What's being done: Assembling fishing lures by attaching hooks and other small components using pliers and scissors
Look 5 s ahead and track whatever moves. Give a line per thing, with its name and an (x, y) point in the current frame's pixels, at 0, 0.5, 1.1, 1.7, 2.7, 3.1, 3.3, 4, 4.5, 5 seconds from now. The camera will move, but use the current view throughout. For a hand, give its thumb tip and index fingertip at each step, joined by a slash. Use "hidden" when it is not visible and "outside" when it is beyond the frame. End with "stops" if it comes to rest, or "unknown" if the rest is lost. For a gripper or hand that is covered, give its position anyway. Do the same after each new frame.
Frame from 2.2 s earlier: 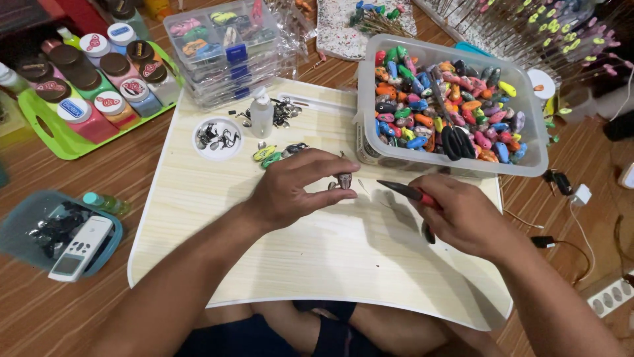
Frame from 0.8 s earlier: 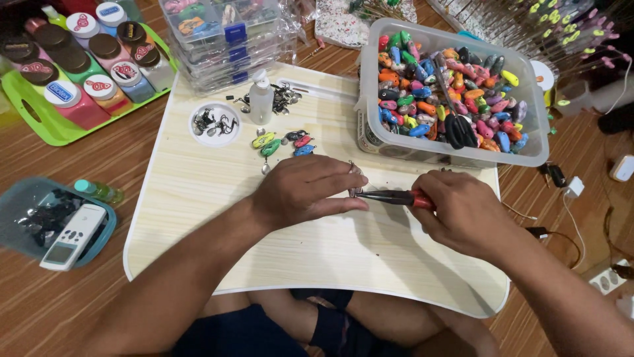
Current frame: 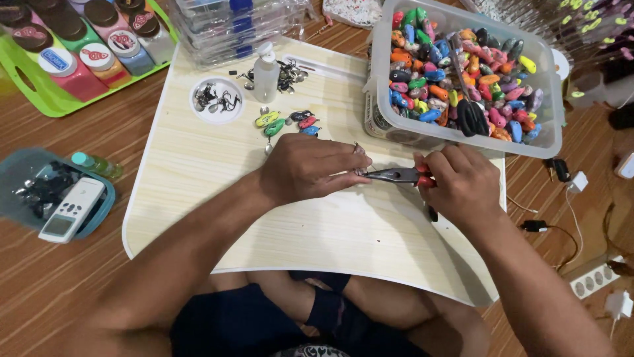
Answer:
red-handled needle-nose pliers: (414, 176) (408, 185) (396, 170) (366, 155) (358, 151) stops
brown speckled lure: (361, 170) (358, 174) (338, 137) (352, 149) (370, 162) (372, 161) (374, 165) (373, 165) (373, 176) (366, 164)
left hand: (363, 176)/(364, 164) (361, 179)/(366, 166) (347, 148)/(349, 128) (354, 161)/(368, 138) (360, 168)/(368, 152) (362, 168)/(372, 148) (363, 168)/(375, 159) (356, 152)/(367, 144) (364, 176)/(375, 164) (362, 169)/(367, 152)
right hand: (423, 168)/(431, 165) (411, 187)/(419, 182) (400, 183)/(406, 165) (363, 168)/(376, 147) (373, 169)/(378, 153) (374, 169)/(379, 154) (375, 166)/(378, 153) (384, 168)/(376, 157) (379, 175)/(377, 167) (376, 174)/(375, 156)

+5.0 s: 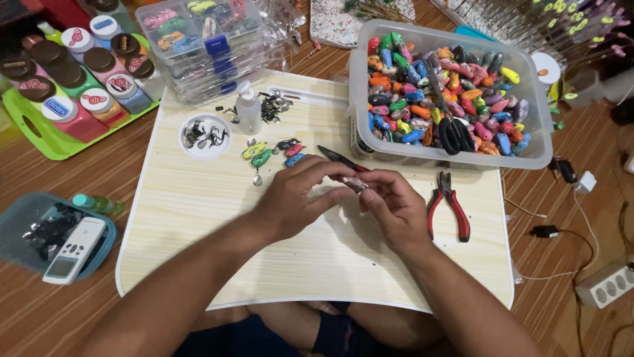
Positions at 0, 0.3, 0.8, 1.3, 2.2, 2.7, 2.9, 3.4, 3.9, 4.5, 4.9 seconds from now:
brown speckled lure: (355, 184) (351, 185) (356, 186) (328, 162) (243, 145) (245, 148) (244, 149) stops
blue lure: (294, 160) (294, 160) (294, 160) (294, 160) (294, 160) (294, 160) (294, 160) (294, 160) (301, 166) (320, 193) (331, 208)
left hand: (348, 192)/(351, 175) (347, 192)/(349, 178) (349, 193)/(352, 179) (325, 169)/(326, 154) (241, 151)/(244, 145) (241, 154)/(242, 153) (242, 152)/(241, 146) (296, 178)/(296, 150) (296, 172)/(304, 153) (320, 200)/(326, 184) (332, 216)/(337, 196)
right hand: (365, 193)/(364, 176) (358, 194)/(356, 174) (359, 195)/(367, 182) (349, 205)/(358, 167) (347, 204)/(351, 169) (353, 198)/(354, 174) (353, 197)/(354, 174) (351, 197)/(350, 176) (349, 199)/(346, 179) (348, 203)/(346, 180) (349, 212)/(344, 180)

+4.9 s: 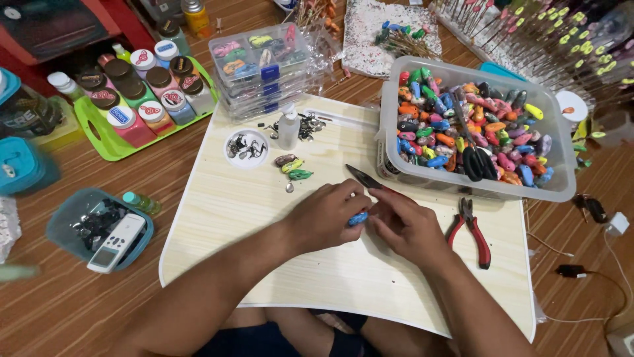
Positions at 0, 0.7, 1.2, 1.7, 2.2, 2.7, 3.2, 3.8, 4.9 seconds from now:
yellow lure: (291, 166) (291, 166) (291, 166) (291, 166) (291, 166) (291, 166) (291, 166) (291, 166) (308, 192)
green lure: (298, 175) (298, 175) (298, 175) (298, 175) (298, 175) (298, 175) (298, 175) (298, 175) (316, 193)
left hand: (359, 225)/(366, 206) (333, 186)/(339, 183) (339, 186)/(334, 183) (311, 158)/(314, 150) (337, 207)/(341, 194) (341, 228)/(350, 195) (315, 211)/(326, 185) (291, 189)/(295, 160) (309, 211)/(317, 182)
right hand: (375, 223)/(372, 193) (377, 221)/(372, 197) (381, 218)/(375, 196) (378, 216)/(374, 193) (357, 234)/(365, 203) (354, 225)/(356, 202) (354, 222)/(357, 199) (346, 222)/(354, 199) (363, 219)/(363, 196)

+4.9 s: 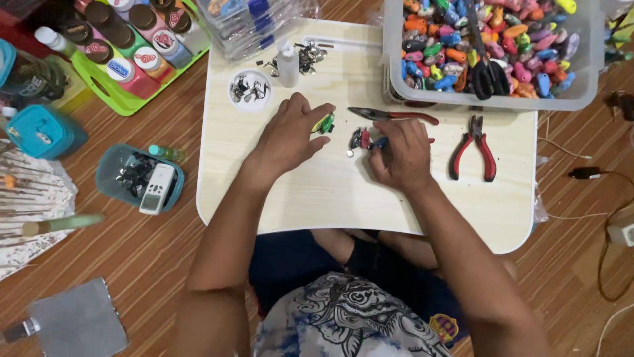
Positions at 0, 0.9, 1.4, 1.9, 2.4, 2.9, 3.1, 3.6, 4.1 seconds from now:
yellow lure: (319, 124) (367, 187) (385, 179) (388, 181) (391, 183) (392, 177) stops
green lure: (327, 124) (383, 185) (408, 177) (419, 176) (415, 172) (410, 172) stops
left hand: (323, 141)/(328, 111) (372, 194)/(380, 170) (376, 196)/(386, 166) (382, 184)/(386, 178) (391, 188)/(398, 174) (387, 188)/(390, 168) (388, 188)/(394, 169) (401, 184)/(406, 164) (367, 186)/(384, 173)
right hand: (374, 145)/(374, 122) (373, 192)/(385, 176) (395, 179)/(410, 173) (406, 179)/(419, 172) (408, 180)/(416, 168) (406, 180)/(413, 169) (406, 180)/(411, 169) (407, 182)/(414, 171) (406, 188)/(412, 172)

